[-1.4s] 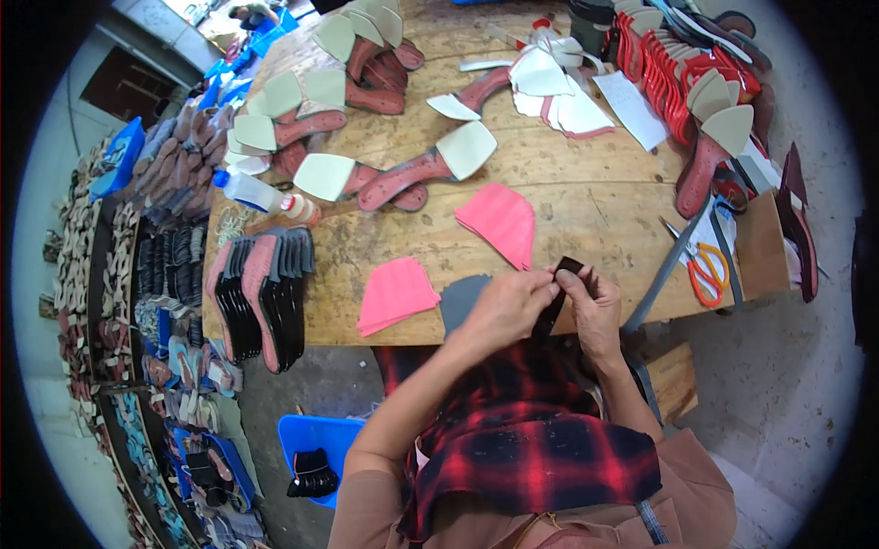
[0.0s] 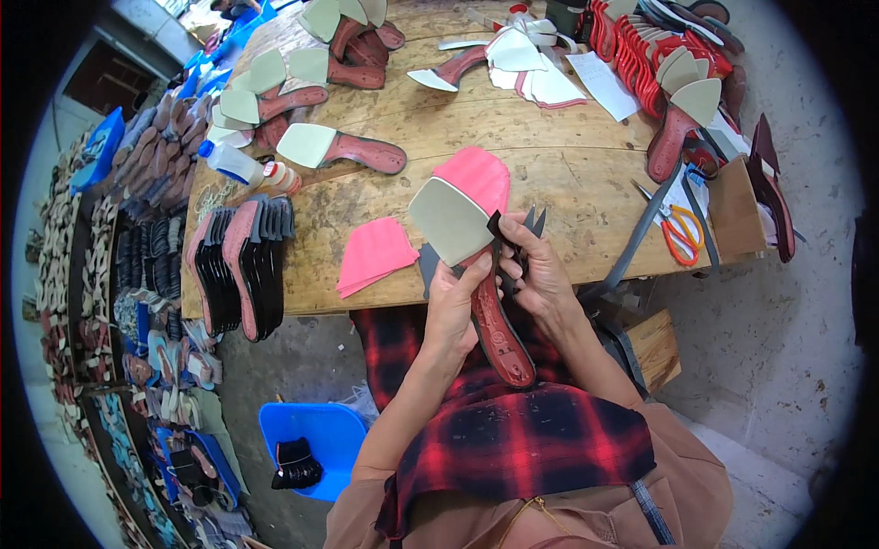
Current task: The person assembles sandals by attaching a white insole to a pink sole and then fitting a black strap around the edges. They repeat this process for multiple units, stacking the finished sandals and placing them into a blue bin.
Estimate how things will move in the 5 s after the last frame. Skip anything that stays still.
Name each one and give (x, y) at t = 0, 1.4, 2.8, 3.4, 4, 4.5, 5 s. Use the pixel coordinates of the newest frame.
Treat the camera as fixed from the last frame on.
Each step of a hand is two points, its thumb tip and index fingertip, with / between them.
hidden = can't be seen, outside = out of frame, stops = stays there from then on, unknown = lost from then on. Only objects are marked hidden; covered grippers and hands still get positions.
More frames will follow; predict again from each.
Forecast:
pink sole with white toe pad: (481, 285) (465, 268) (538, 349) (502, 324) (484, 324) (497, 323) (498, 351)
long black edging strip: (635, 244) (580, 224) (613, 244) (619, 232) (599, 242) (605, 240) (583, 252)
small black thread snips: (530, 233) (528, 310) (577, 281) (552, 263) (528, 247) (543, 252) (525, 236)
left hand: (487, 258)/(479, 243) (465, 288)/(489, 298) (475, 423)/(486, 338) (474, 391)/(483, 327) (498, 363)/(497, 312) (515, 351)/(504, 299) (486, 359)/(484, 361)
right hand: (509, 219)/(507, 226) (498, 302)/(479, 315) (539, 302)/(536, 302) (582, 267)/(542, 272) (509, 241)/(490, 261) (557, 247)/(533, 261) (541, 256)/(522, 277)

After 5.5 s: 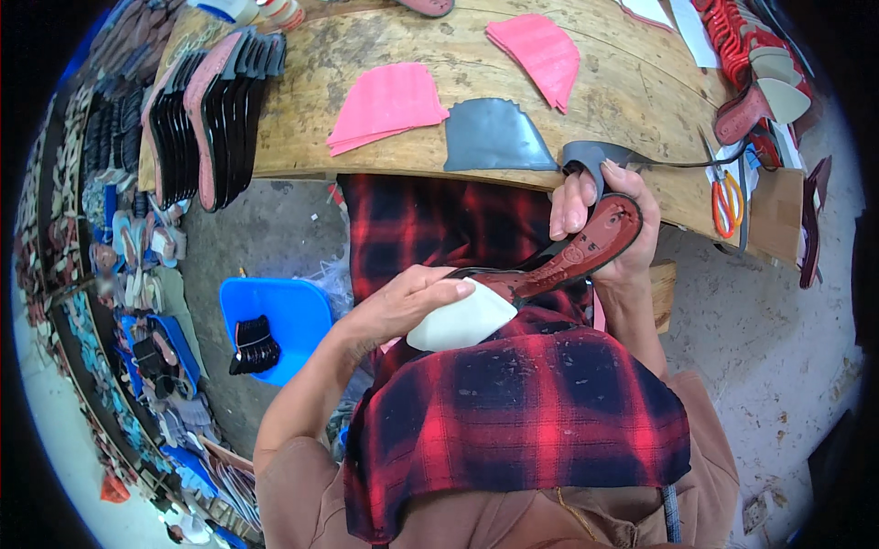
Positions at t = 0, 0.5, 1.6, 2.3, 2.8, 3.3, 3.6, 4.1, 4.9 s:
pink sole with white toe pad: (533, 281) (478, 158) (497, 222) (530, 167) (522, 181) (623, 153) (625, 204) (601, 164) (556, 230)
long black edging strip: (635, 158) (664, 25) (687, 120) (694, 143) (675, 161) (742, 159) (730, 156) (699, 154) (671, 150)
small black thread snips: (607, 92) (596, 38) (713, 200) hidden hidden hidden hidden hidden hidden
left hand: (475, 289)/(481, 299) (557, 222)/(475, 78) (540, 262)/(560, 158) (570, 52)/(557, 37) (519, 76)/(524, 62) (585, 186)/(589, 106) (598, 249)/(616, 174) (580, 214)/(603, 136) (513, 254)/(572, 182)
right hand: (616, 160)/(594, 199) (559, 6)/outside (716, 173)/(694, 175) (629, 102)/(609, 92) (623, 257)/(584, 201) (687, 224)/(652, 108) (654, 129)/(653, 147) (649, 131)/(618, 130) (611, 187)/(580, 165)

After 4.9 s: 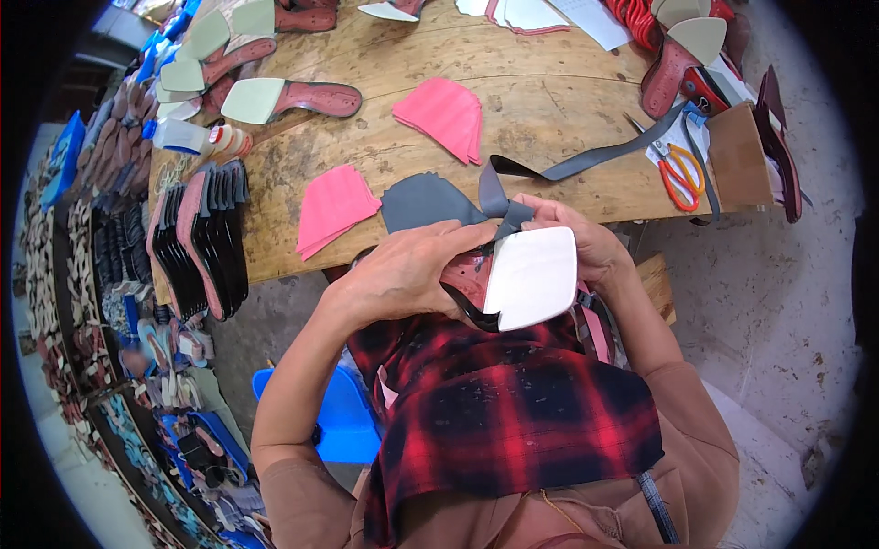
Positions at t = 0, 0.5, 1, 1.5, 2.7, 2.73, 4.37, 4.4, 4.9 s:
pink sole with white toe pad: (488, 279) (480, 247) (467, 279) (373, 188) (369, 232) (377, 235) (437, 310) (439, 310) (454, 280)
long black edging strip: (577, 162) (554, 164) stops
dark grey toe cover piece: (426, 202) (426, 202) (426, 202) (426, 202) (426, 202) (426, 202) (434, 186) stops
stack of dark grey toe cover pieces: (426, 205) (426, 205) (426, 205) (426, 205) (426, 205) (426, 205) (441, 188) stops
left hand: (455, 310)/(491, 231) (476, 274)/(468, 199) (451, 273)/(465, 259) (343, 177)/(356, 189) (334, 193)/(381, 172) (339, 199)/(383, 174) (462, 335)/(443, 311) (463, 332)/(441, 313) (457, 302)/(438, 283)
right hand: (525, 223)/(499, 211) (522, 247)/(534, 177) (495, 216)/(479, 205) (404, 191)/(410, 189) (422, 261)/(417, 275) (414, 239)/(413, 257) (443, 215)/(451, 192) (445, 214)/(454, 191) (448, 204)/(452, 199)

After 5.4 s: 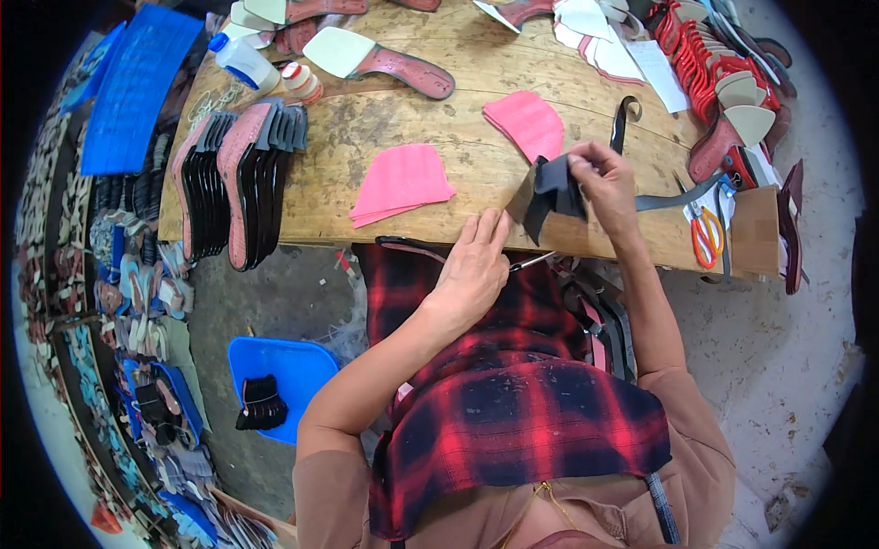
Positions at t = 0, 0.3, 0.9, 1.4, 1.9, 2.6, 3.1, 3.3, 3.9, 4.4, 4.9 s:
pink sole with white toe pad: (433, 253) (433, 248) (464, 254) (496, 266) (493, 262) (451, 227) (238, 154) (230, 163) stops
long black edging strip: (646, 202) (646, 202) (646, 202) (646, 202) (646, 202) (646, 202) (615, 185) (623, 179) (620, 189) stops
small black thread snips: hidden (718, 170) (572, 232) (562, 225) (562, 224) hidden hidden hidden (666, 175) (664, 166) (666, 167)
dark grey toe cover piece: (554, 188) (677, 148) (516, 265) (498, 210) (489, 210) (496, 241) (281, 127) (271, 110) hidden hidden hidden
stack of dark grey toe cover pieces: (529, 206) (524, 189) stops
pink sole with white toe pad: (298, 10) (298, 10) (298, 10) (298, 10) (298, 10) (298, 10) (298, 10) (298, 10) (308, 11) outside outside
left hand: (501, 284)/(490, 262) (508, 284)/(507, 256) (482, 264)/(484, 252) (494, 284)/(497, 270) (483, 279)/(487, 262) (453, 289)/(409, 247) (258, 185)/(220, 182) (365, 105)/(314, 71) outside/(250, 11) outside outside
right hand: (571, 161)/(569, 163) (695, 145)/(694, 142) (548, 229)/(541, 228) (540, 206)/(529, 223) (539, 203)/(523, 225) (632, 123)/(624, 118) (669, 132)/(669, 132) (664, 137)/(666, 135) (653, 161)/(650, 162) stops

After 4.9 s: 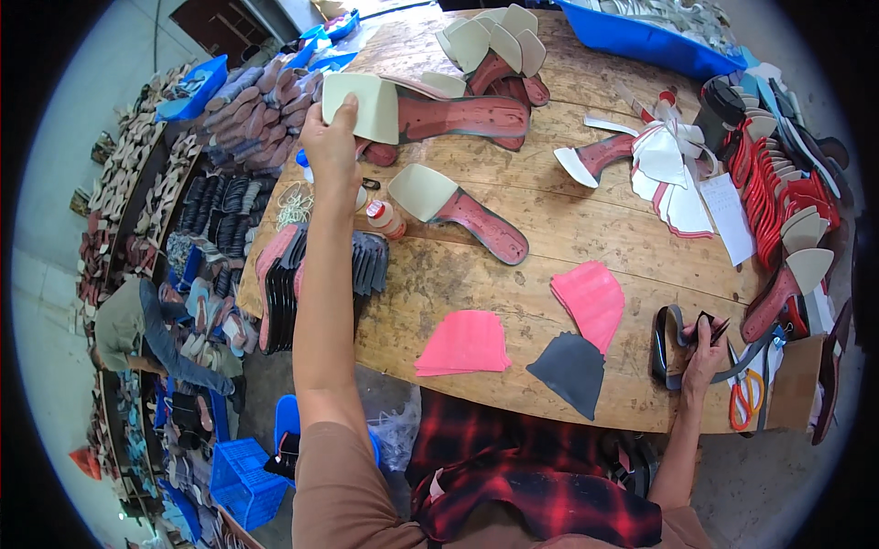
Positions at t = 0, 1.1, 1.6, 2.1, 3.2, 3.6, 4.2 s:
long black edging strip: (663, 360) (671, 275) (694, 311) (694, 333) (616, 309) (645, 422) (645, 443)
small black thread snips: (717, 331) hidden hidden hidden hidden hidden (565, 412)
pink sole with white toe pad: (419, 117) (476, 169) (422, 187) (415, 230) (390, 393) (454, 414) (511, 431)
pink sole with white toe pad: (446, 89) (490, 147) (479, 177) stops
pink sole with white toe pad: (460, 209) (460, 209) (460, 209) (460, 209) (517, 223) (553, 230) (553, 230)
left hand: (351, 97)/(346, 95) (441, 126)/(432, 111) (354, 164)/(352, 145) (357, 213)/(352, 193) (321, 364)/(308, 337) (396, 374)/(392, 346) (483, 387)/(472, 358)
right hand: (707, 319)/(703, 318) (518, 176)/(515, 166) (561, 150)/(567, 146) (541, 269)/(550, 256) (569, 172)/(574, 179) (728, 236)/(726, 213) (548, 399)/(547, 397)

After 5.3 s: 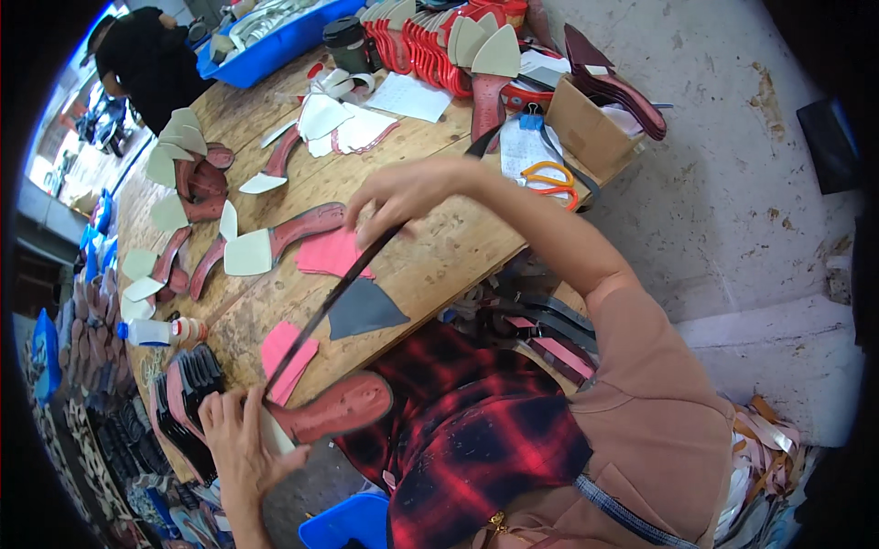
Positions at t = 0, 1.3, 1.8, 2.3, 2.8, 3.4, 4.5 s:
long black edging strip: (360, 266) (403, 238) (407, 249) (392, 234) (437, 220) (410, 249) (445, 265)
small black thread snips: hidden hidden hidden (430, 325) (460, 272) hidden hidden
pink sole with white toe pad: (313, 419) (440, 363) (448, 358) (406, 367) (415, 366) (437, 369) (326, 314)
left hand: (305, 446)/(255, 384) (432, 450)/(390, 379) (425, 435)/(426, 358) (430, 383)/(411, 348) (442, 383)/(412, 339) (411, 387)/(406, 391) (364, 289)/(309, 251)
right hand: (365, 247)/(358, 236) (453, 320)/(440, 324) (485, 287)/(459, 309) (414, 265)/(376, 303) (436, 262)/(426, 287) (440, 251)/(433, 283) (396, 306)/(381, 301)

